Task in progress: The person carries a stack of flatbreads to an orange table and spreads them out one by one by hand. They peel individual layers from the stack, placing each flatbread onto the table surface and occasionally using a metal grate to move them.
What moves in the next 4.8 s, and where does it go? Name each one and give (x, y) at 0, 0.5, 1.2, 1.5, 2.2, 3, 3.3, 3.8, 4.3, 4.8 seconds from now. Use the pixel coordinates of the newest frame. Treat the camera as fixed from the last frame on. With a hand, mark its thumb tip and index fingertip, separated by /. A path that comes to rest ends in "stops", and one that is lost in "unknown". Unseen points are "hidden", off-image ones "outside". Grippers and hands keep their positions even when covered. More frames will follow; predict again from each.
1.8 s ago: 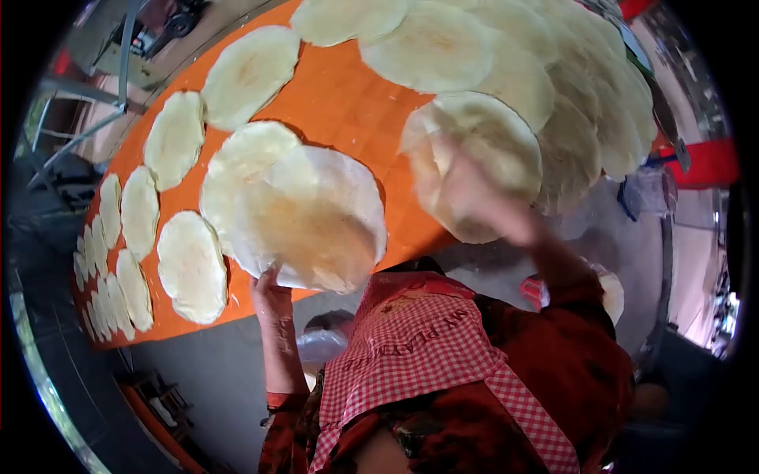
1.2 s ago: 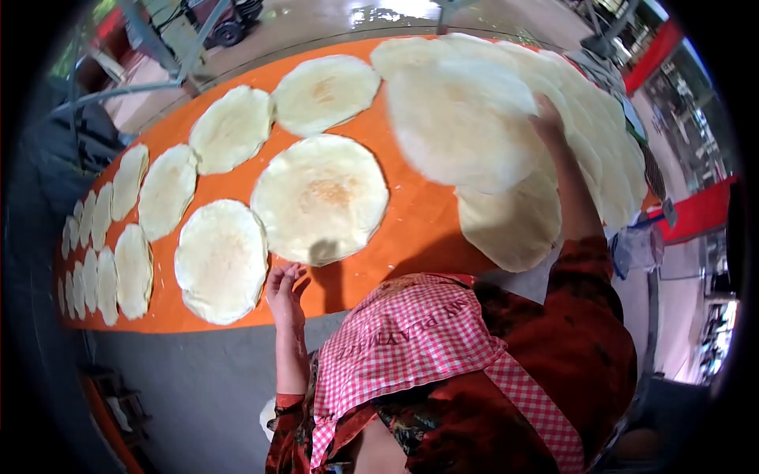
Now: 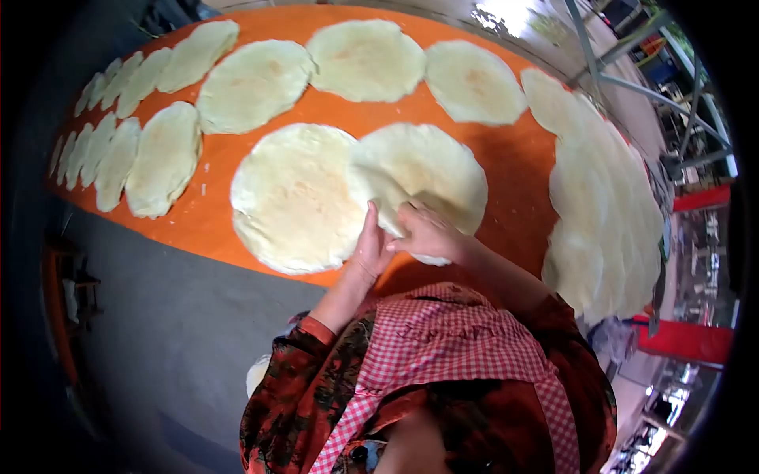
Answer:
stack of flatbreads: (419, 190) (425, 189) (418, 197) (426, 194) (425, 193) (417, 193) (406, 198) (414, 206) (410, 205) (349, 208)
left hand: (371, 201)/(399, 199) (403, 215)/(407, 209) (381, 221)/(383, 214) (407, 211)/(398, 200) (419, 224)/(411, 206) (390, 205)/(380, 200) (360, 212)/(355, 200) (382, 210)/(385, 201) (383, 219)/(379, 213) (297, 217)/(299, 209)
right hand: (396, 245)/(406, 221) (416, 216)/(414, 218) (610, 201)/(619, 204) (447, 224)/(440, 199) (405, 210)/(408, 202) (411, 200)/(407, 199) (493, 195)/(486, 190) (392, 222)/(398, 211) (393, 225)/(392, 217) (543, 227)/(541, 218)

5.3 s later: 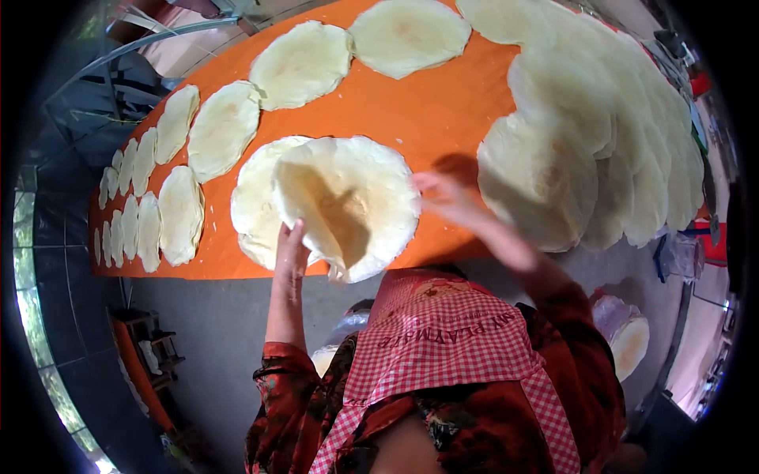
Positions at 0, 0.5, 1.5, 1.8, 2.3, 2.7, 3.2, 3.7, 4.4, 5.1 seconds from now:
stack of flatbreads: (346, 207) (357, 203) (292, 193) (300, 191) (322, 138) (402, 93) (428, 126) (447, 156) stops
thin round flatbread: hidden hidden (377, 130) (502, 80) (511, 89) stops
thin round flatbread: (409, 36) (409, 36) (409, 36) (409, 36) (409, 36) (409, 36) (409, 36) (409, 36) outside (275, 179)
left hand: (299, 218)/(302, 208) (291, 215)/(304, 206) (242, 209)/(244, 198) (253, 206)/(253, 195) (294, 129)/(296, 120) (277, 148)/(282, 147) (285, 164)/(287, 165) (357, 140)/(353, 121) (353, 130)/(349, 114) (229, 204)/(252, 189)
right hand: (415, 206)/(411, 180) (323, 220)/(313, 208) (391, 101)/(392, 92) (560, 62)/(571, 53) (339, 162)/(336, 125) (448, 76)/(424, 65) (496, 83)/(480, 69) (446, 52)/(452, 58) outside (269, 235)/(259, 201)

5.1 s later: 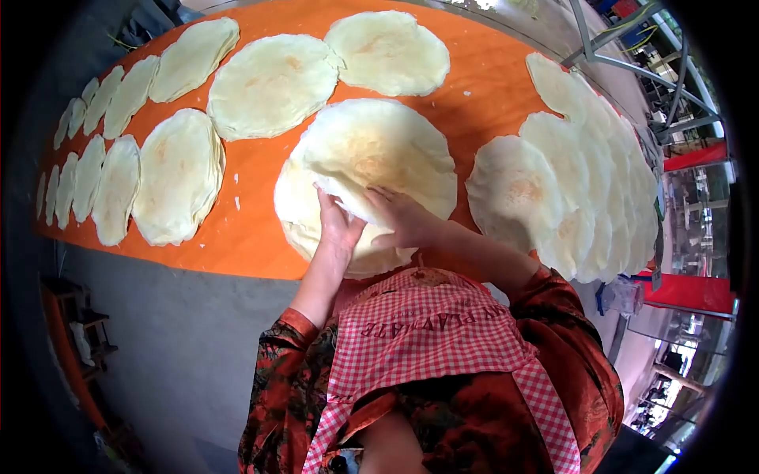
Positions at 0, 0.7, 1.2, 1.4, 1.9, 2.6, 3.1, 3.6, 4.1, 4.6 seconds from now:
thin round flatbread: (375, 168) (378, 163) (369, 170) (374, 166) (370, 164) (503, 44) (513, 56) stops
thin round flatbread: hidden hidden (489, 51) (497, 70) (521, 188) (520, 185) (521, 185) (512, 189) (516, 188) (553, 71)
left hand: (316, 181)/(347, 171) (368, 202)/(361, 191) (348, 218)/(340, 208) (325, 205)/(341, 199) (336, 213)/(341, 209) (314, 229)/(313, 215) (327, 233)/(327, 221) (337, 216)/(337, 205) (311, 229)/(311, 217) (289, 251)/(280, 242)
right hand: (376, 235)/(370, 191) (390, 193)/(389, 192) (501, 9)/(503, 18) (545, 28)/(546, 38) (520, 172)/(530, 156) (558, 60)/(560, 58) (556, 169)/(559, 168) (548, 222)/(551, 221) (548, 206)/(550, 197) (597, 94)/(597, 90)

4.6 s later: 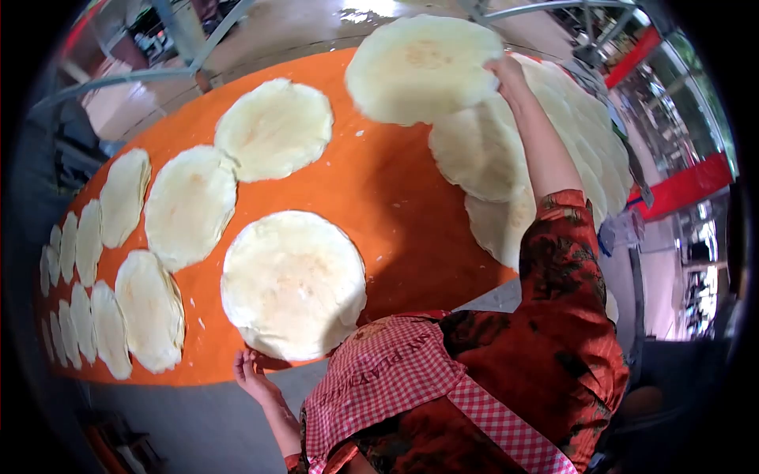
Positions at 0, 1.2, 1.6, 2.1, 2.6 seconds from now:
thin round flatbread: (425, 69) (429, 108) stops
stack of flatbreads: (293, 284) (305, 227) (310, 251) stops
left hand: (247, 357)/(240, 350) (237, 336)/(257, 305) (261, 328)/(275, 307) (281, 321)/(278, 308) (275, 317)/(279, 305)
right hand: (485, 64)/(485, 59) (269, 327)/(265, 313) (293, 325)/(292, 310) (298, 277)/(300, 279) (299, 320)/(292, 309)

